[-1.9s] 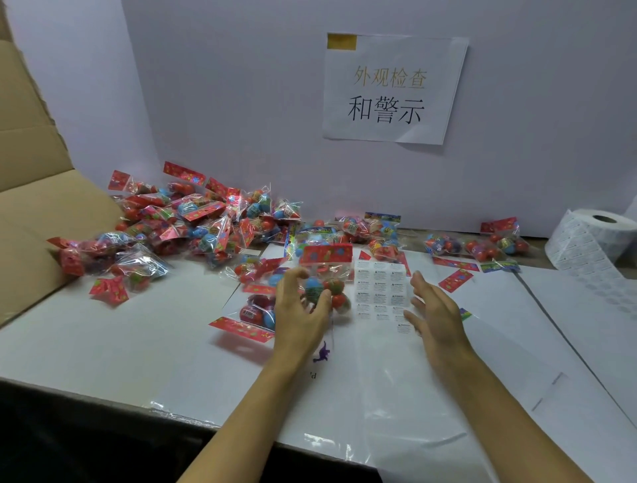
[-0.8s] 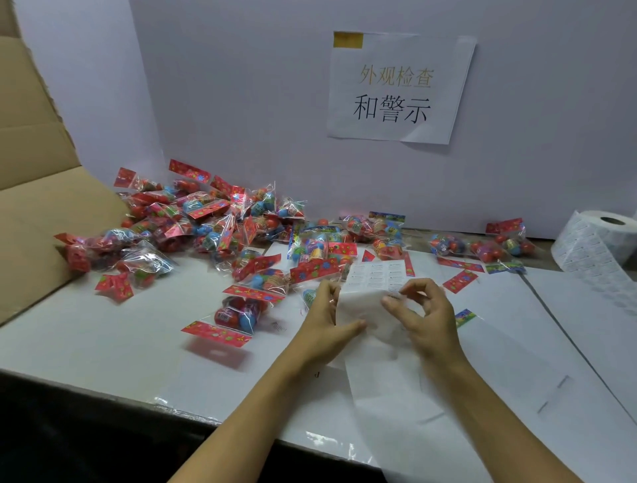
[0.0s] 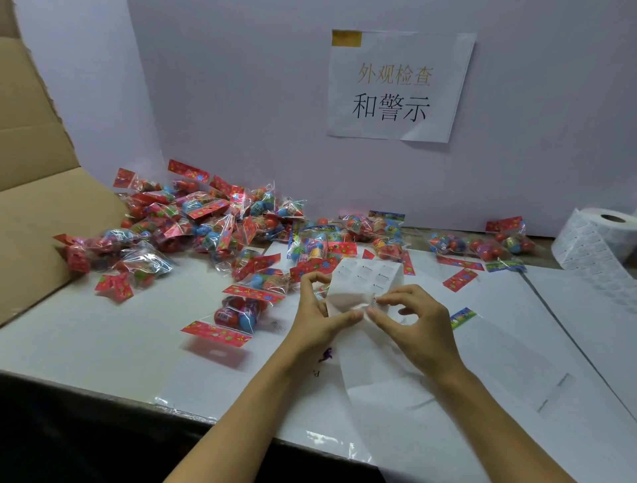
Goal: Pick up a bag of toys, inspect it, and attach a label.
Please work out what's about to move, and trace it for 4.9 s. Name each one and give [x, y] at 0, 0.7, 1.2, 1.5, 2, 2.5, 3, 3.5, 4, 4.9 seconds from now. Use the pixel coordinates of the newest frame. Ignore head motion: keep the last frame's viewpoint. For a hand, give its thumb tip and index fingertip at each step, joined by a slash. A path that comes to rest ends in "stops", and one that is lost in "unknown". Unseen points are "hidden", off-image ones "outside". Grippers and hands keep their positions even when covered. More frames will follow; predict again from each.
white label sheet strip: [373, 349] [372, 348] [374, 347] [382, 347] [397, 361] [397, 361] [397, 361] [401, 357] [398, 369] [398, 369]
bag of toy eggs with red header: [317, 276] [317, 276] [317, 276] [317, 276] [317, 276] [317, 276] [324, 287] [354, 274] [383, 282] [372, 317]
left hand: [367, 315]/[334, 284] [363, 324]/[339, 274] [366, 324]/[340, 268] [376, 325]/[366, 295] [389, 347]/[386, 317] [373, 329]/[374, 294] [352, 308]/[345, 278] [353, 305]/[357, 279] [373, 315]/[375, 283] [358, 296]/[362, 300]
right hand: [369, 311]/[375, 297] [365, 314]/[366, 317] [377, 311]/[373, 317] [429, 287]/[430, 288] [422, 284]/[423, 284] [368, 309]/[378, 290] [396, 287]/[400, 284] [393, 283]/[438, 250] [394, 280]/[438, 252] [376, 301]/[432, 250]

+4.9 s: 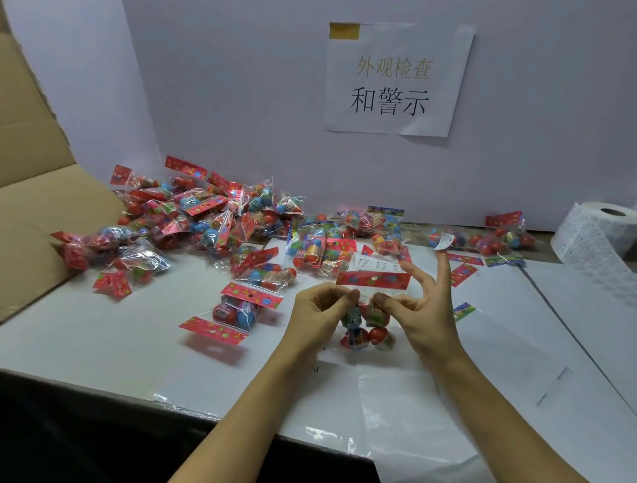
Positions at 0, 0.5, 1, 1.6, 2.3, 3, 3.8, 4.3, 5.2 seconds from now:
bag of toy eggs with red header: [369, 313] [383, 294] [391, 290] [383, 295] [379, 294] [366, 280] [355, 272] stops
left hand: [357, 291]/[361, 295] [367, 304]/[355, 299] [315, 293]/[321, 287] [378, 319]/[367, 285] [358, 297]/[332, 269] [372, 304]/[341, 245] [372, 307]/[362, 268] [362, 302]/[358, 270] [363, 295]/[358, 265]
right hand: [375, 296]/[431, 245] [393, 282]/[455, 245] [406, 276]/[465, 247] [396, 281]/[454, 243] [391, 283]/[449, 246] [402, 271]/[447, 250] [372, 299]/[378, 303] [372, 297]/[374, 301] [369, 297]/[376, 283]

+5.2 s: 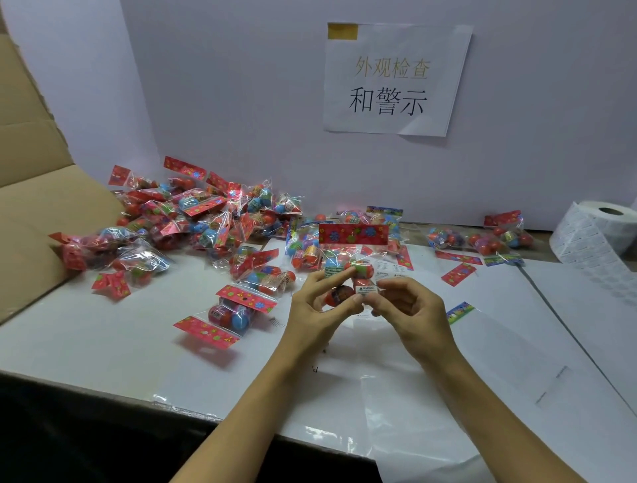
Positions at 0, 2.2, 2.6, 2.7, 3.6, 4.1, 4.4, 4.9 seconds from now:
bag of toy eggs with red header: [259, 285] [259, 285] [259, 285] [259, 285] [282, 286] [322, 293] [344, 308] [365, 288]

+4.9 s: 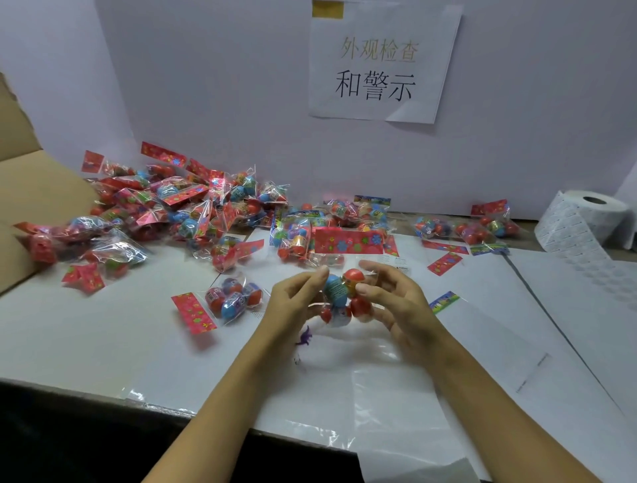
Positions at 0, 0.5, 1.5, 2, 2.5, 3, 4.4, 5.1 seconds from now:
bag of toy eggs with red header: [346, 279] [347, 305] [349, 261] [363, 272] [354, 264] [352, 262] [341, 245] [339, 238]
left hand: [328, 263]/[339, 277] [346, 292]/[349, 302] [337, 281]/[338, 270] [337, 279]/[352, 276] [319, 269]/[315, 265] [343, 277]/[346, 285] [328, 275]/[338, 279] [318, 275]/[323, 274]
right hand: [354, 284]/[357, 263] [350, 286]/[345, 303] [363, 280]/[361, 267] [370, 275]/[364, 279] [359, 283]/[356, 276] [362, 283]/[350, 275] [363, 270]/[351, 285] [375, 265]/[361, 276]

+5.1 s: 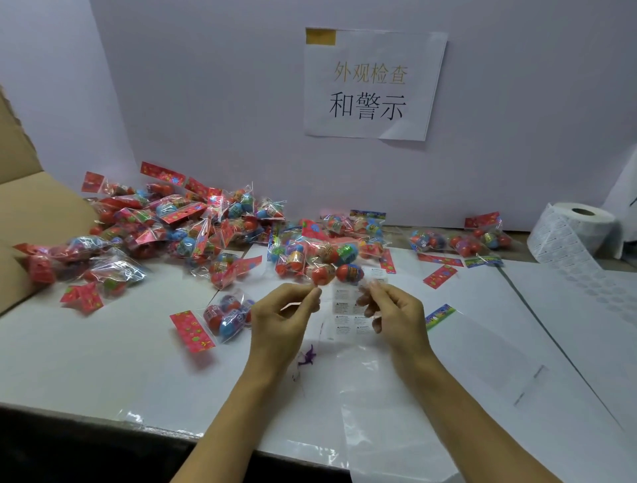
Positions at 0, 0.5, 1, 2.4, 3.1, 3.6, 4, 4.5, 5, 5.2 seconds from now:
white label sheet strip: [372, 367] [372, 367] [372, 367] [372, 367] [372, 367] [372, 367] [372, 367] [360, 353] stops
bag of toy eggs with red header: [333, 259] [363, 261] [333, 264] [341, 305] [352, 312] [360, 300] [305, 272] [291, 279] stops
left hand: [315, 291]/[320, 290] [342, 309]/[335, 293] [332, 291]/[335, 295] [338, 294]/[345, 304] [343, 303]/[341, 294] [347, 315]/[340, 296] [331, 292]/[268, 255] [350, 339]/[334, 327] [345, 334]/[315, 276] [349, 322]/[341, 313]
right hand: [371, 280]/[358, 291] [350, 294]/[353, 283] [347, 292]/[350, 301] [348, 291]/[344, 306] [356, 294]/[349, 301] [368, 288]/[360, 293] [388, 278]/[388, 279] [366, 305]/[383, 289] [378, 291]/[387, 278] [396, 284]/[408, 274]

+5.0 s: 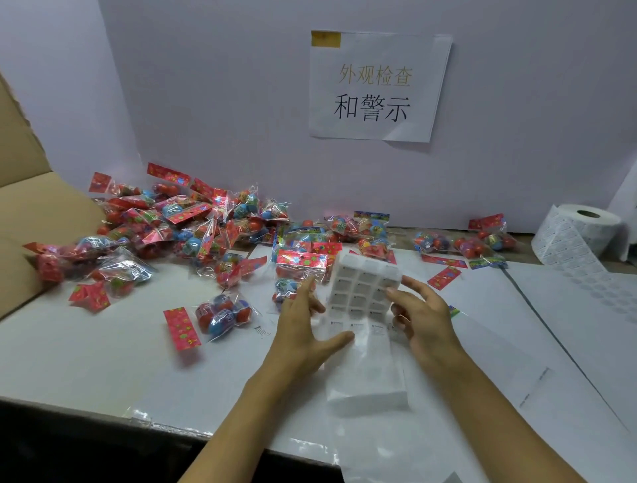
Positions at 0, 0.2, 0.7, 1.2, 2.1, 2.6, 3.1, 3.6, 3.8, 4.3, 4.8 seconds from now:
white label sheet strip: [364, 347] [369, 349] [365, 353] [369, 359] [377, 360] stops
bag of toy eggs with red header: [298, 277] [298, 277] [298, 277] [298, 277] [298, 277] [298, 277] [298, 277] [304, 287] [324, 271] [358, 304] [353, 300]
left hand: [349, 334]/[320, 276] [354, 323]/[346, 314] [344, 316]/[348, 317] [340, 325]/[354, 323] [355, 326]/[342, 317] [358, 326]/[355, 300] [358, 326]/[350, 291] [302, 306]/[303, 292] [319, 305]/[321, 295] [363, 319]/[328, 268] [348, 306]/[349, 293]
right hand: [382, 292]/[392, 279] [401, 285]/[413, 275] [369, 304]/[370, 295] [351, 323]/[351, 317] [392, 288]/[392, 287] [351, 315]/[356, 297] [367, 300]/[356, 301] [360, 296]/[374, 270] [370, 292]/[397, 251] [371, 291]/[426, 248] [386, 279]/[419, 255]

